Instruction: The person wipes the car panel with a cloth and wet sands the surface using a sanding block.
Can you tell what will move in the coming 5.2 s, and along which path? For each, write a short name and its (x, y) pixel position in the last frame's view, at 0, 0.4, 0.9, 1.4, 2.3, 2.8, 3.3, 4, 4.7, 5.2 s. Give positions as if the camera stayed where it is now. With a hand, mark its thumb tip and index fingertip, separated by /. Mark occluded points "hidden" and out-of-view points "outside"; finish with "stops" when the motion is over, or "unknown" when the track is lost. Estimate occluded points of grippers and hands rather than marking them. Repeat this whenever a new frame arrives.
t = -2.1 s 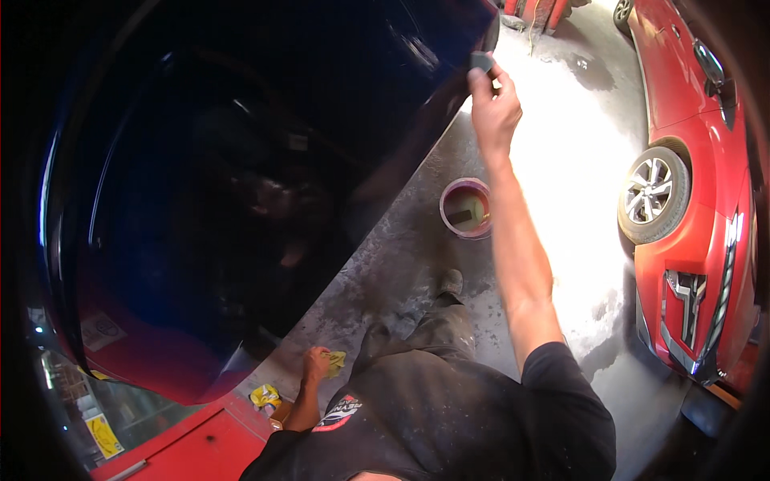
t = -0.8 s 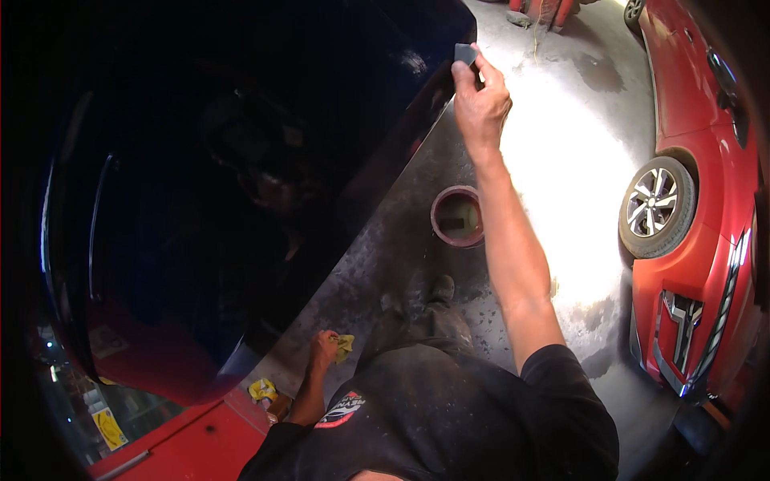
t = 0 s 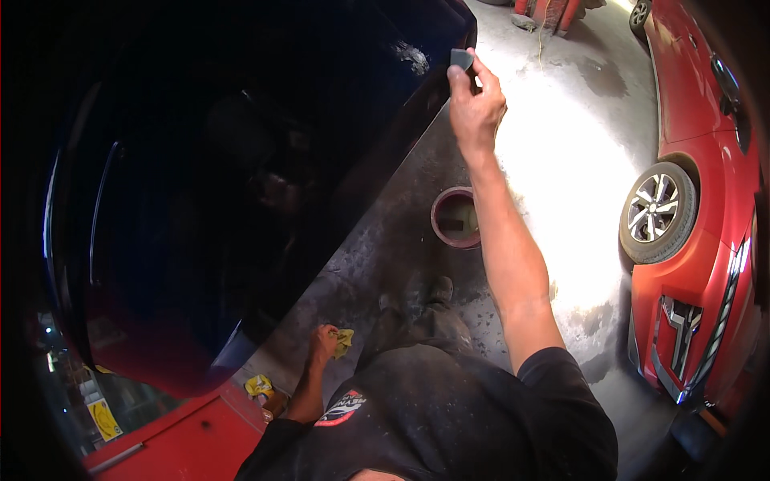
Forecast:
small grey sanding block: (461, 59) (455, 78) (467, 77) (441, 91) (444, 113) (487, 44) (546, 205) (520, 169) (520, 178) (518, 178)
yellow cloth: (343, 342) (346, 344) (346, 344) (341, 345) (339, 343) (378, 314) (226, 324) (448, 130) (472, 219) (462, 211)
left hand: (337, 335)/(338, 331) (341, 338)/(342, 335) (340, 338)/(342, 334) (336, 337)/(337, 333) (339, 337)/(340, 332) (363, 323)/(358, 315) (261, 299)/(223, 334) (469, 147)/(478, 130) (470, 204)/(468, 204) (456, 213)/(455, 216)
right hand: (453, 78)/(466, 62) (448, 104)/(460, 86) (459, 95)/(472, 80) (435, 108)/(453, 81) (442, 126)/(453, 108) (485, 53)/(488, 37) (545, 197)/(542, 191) (524, 167)/(517, 160) (520, 180)/(515, 180) (520, 177)/(514, 175)

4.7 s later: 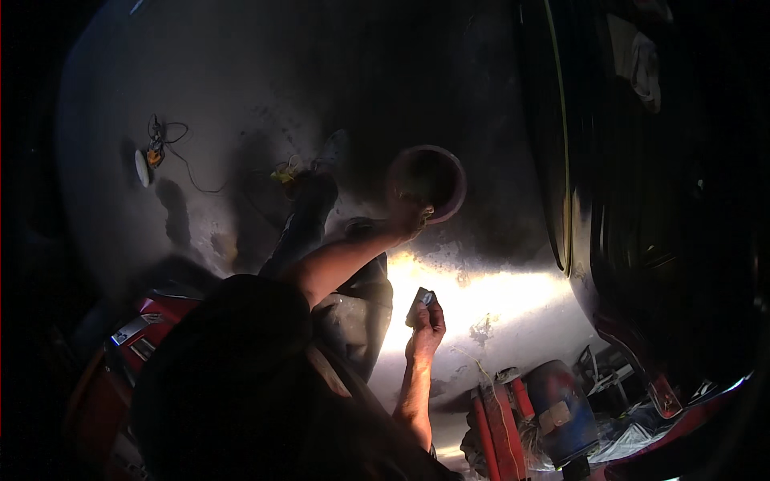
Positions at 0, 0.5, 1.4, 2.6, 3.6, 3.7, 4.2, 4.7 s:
small grey sanding block: (421, 303) (421, 295) (426, 276) (446, 317) (495, 323) (491, 324) (481, 343) (464, 360)
yellow cloth: (416, 200) (427, 186) (417, 189) stops
flat dark rubber squeegee: hidden hidden (224, 193) hidden hidden hidden (610, 451) hidden
left hand: (435, 213)/(437, 211) (430, 180)/(427, 177) (217, 192)/(216, 194) unknown
right hand: (420, 303)/(423, 293) (421, 299)/(427, 290) (424, 277)/(425, 267) (448, 304)/(449, 301) (487, 339)/(488, 335) (484, 343)/(486, 339) (473, 355)/(475, 350) (470, 349)/(473, 343)

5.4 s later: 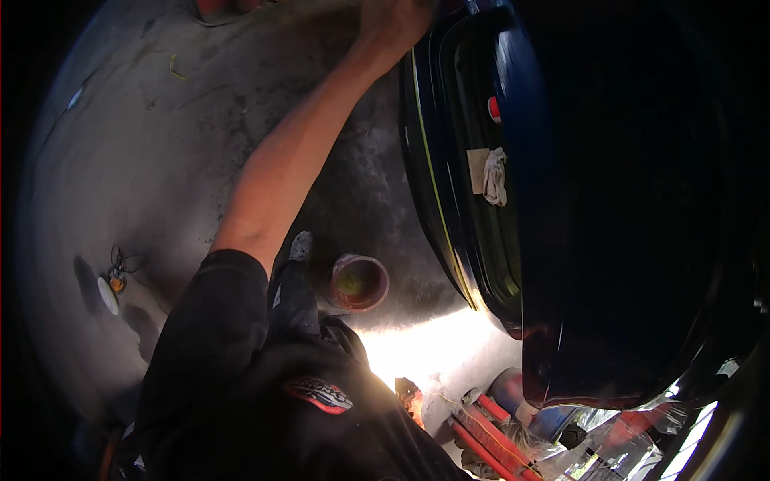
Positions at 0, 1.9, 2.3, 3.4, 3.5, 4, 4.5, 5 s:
small grey sanding block: (403, 387) (399, 377) (409, 386) (540, 295) (540, 286) (547, 234) (543, 262) (541, 256)
flat dark rubber squeegee: hidden (418, 187) (564, 285) (226, 318) (227, 315) (237, 285) (233, 297) (232, 291)
left hand: outside (423, 216)/(418, 193) (535, 292)/(552, 287) (222, 329)/(220, 315) (223, 324)/(222, 310) (232, 293)/(231, 278) (227, 306)/(228, 291) (228, 300)/(228, 285)
right hand: (401, 385)/(408, 378) (398, 379)/(400, 371) (405, 394)/(411, 380) (536, 302)/(534, 290) (535, 294)/(531, 282) (536, 273)/(533, 255) (534, 274)/(533, 258) (540, 270)/(535, 252)

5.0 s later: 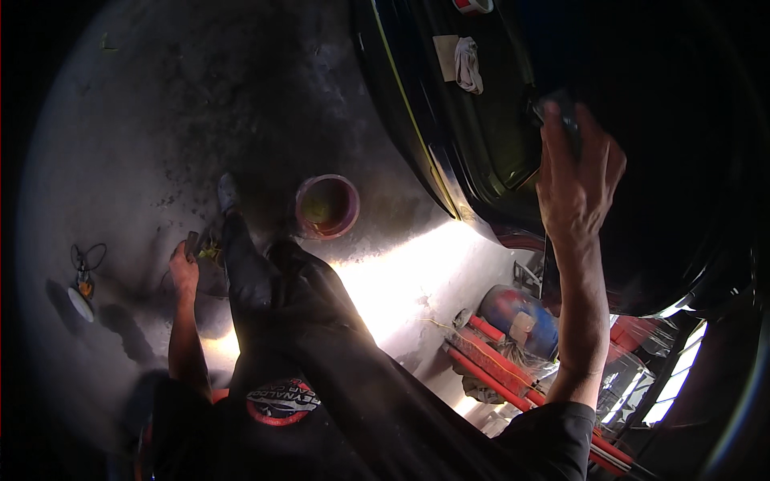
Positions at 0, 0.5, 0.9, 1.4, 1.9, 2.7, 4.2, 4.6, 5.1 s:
small grey sanding block: (555, 108) (549, 63) (554, 106) (546, 59) (557, 44) (534, 41) hidden outside outside
flat dark rubber squeegee: (191, 245) (191, 240) (193, 245) (189, 232) (190, 236) (194, 234) (179, 209) (171, 209) (170, 209)
left hand: (188, 256)/(185, 239) (188, 252)/(185, 235) (189, 255)/(187, 238) (184, 244)/(183, 227) (186, 247)/(186, 230) (187, 243)/(184, 227) (176, 221)/(177, 205) (170, 224)/(171, 207) (169, 222)/(169, 205)
right hand: (554, 127)/(548, 101) (549, 118)/(540, 92) (555, 131)/(543, 98) (554, 119)/(541, 83) (557, 101)/(545, 69) (547, 93)/(536, 67) outside outside outside

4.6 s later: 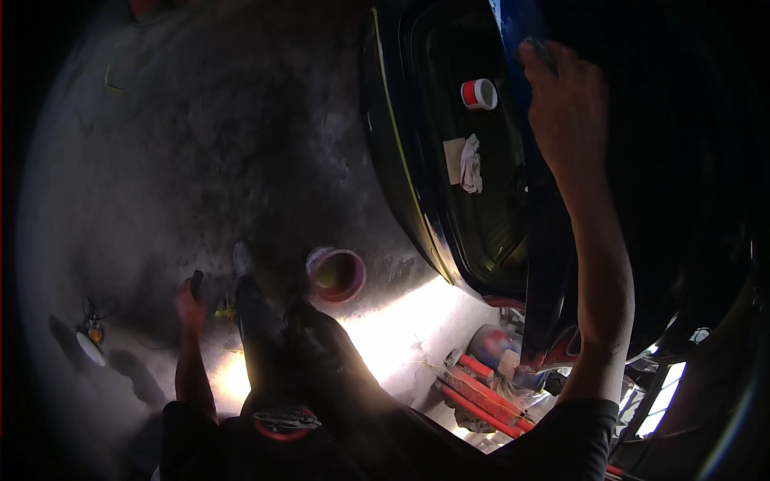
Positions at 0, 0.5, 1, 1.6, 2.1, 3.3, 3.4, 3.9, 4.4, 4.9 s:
small grey sanding block: (538, 52) (550, 65) (542, 129) (542, 92) (531, 35) (550, 140) (550, 117) (548, 91) (515, 30) outside
flat dark rubber squeegee: (196, 284) (196, 283) (200, 280) (197, 279) (199, 285) (203, 269) (203, 267) (199, 272) stops
left hand: (197, 298)/(196, 281) (196, 296)/(194, 279) (199, 293)/(199, 279) (195, 291)/(195, 277) (198, 295)/(197, 282) (200, 279)/(199, 265) (201, 278)/(199, 263) (199, 281)/(195, 267) stops
right hand: (555, 111)/(536, 76) (556, 106)/(539, 73) (556, 140)/(537, 110) (563, 120)/(539, 86) (552, 72)/(529, 42) (568, 149)/(547, 116) (567, 133)/(545, 97) (565, 116)/(541, 84) (536, 72)/(509, 30) (524, 40)/(497, 4)

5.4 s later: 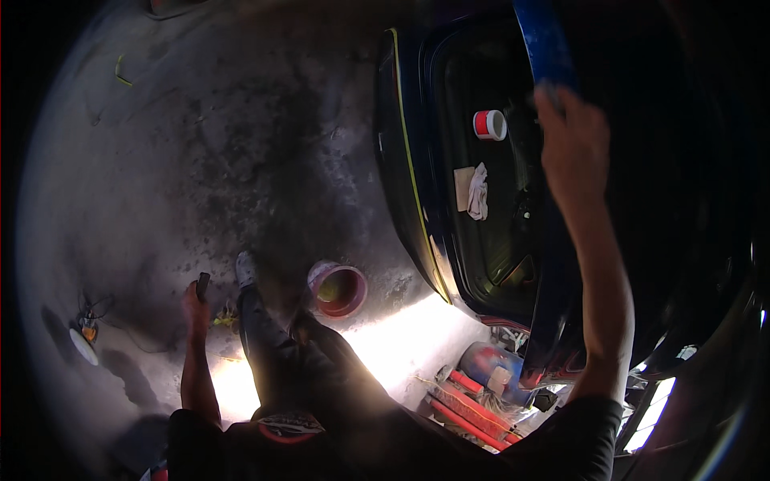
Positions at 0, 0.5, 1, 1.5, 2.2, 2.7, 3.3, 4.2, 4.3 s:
small grey sanding block: (547, 94) (566, 147) (570, 179) (615, 174) (458, 345) (436, 361) (418, 357) (410, 378) (411, 377)
flat dark rubber squeegee: (202, 285) (202, 280) (208, 269) (371, 39) (586, 214) (509, 294) (554, 112) (473, 326) (454, 291)
left hand: (202, 295)/(199, 282) (202, 292)/(199, 278) (209, 280)/(205, 264) (376, 51)/(368, 23) (556, 216)/(579, 205) (503, 310)/(513, 297) (524, 130)/(546, 109) (464, 331)/(472, 320) (454, 294)/(461, 281)
right hand: (559, 139)/(543, 108) (571, 178)/(557, 147) (579, 180)/(567, 152) (607, 202)/(614, 179) (461, 356)/(465, 343) (436, 365)/(437, 357) (420, 365)/(423, 354) (415, 382)/(415, 374) (415, 381)/(416, 373)

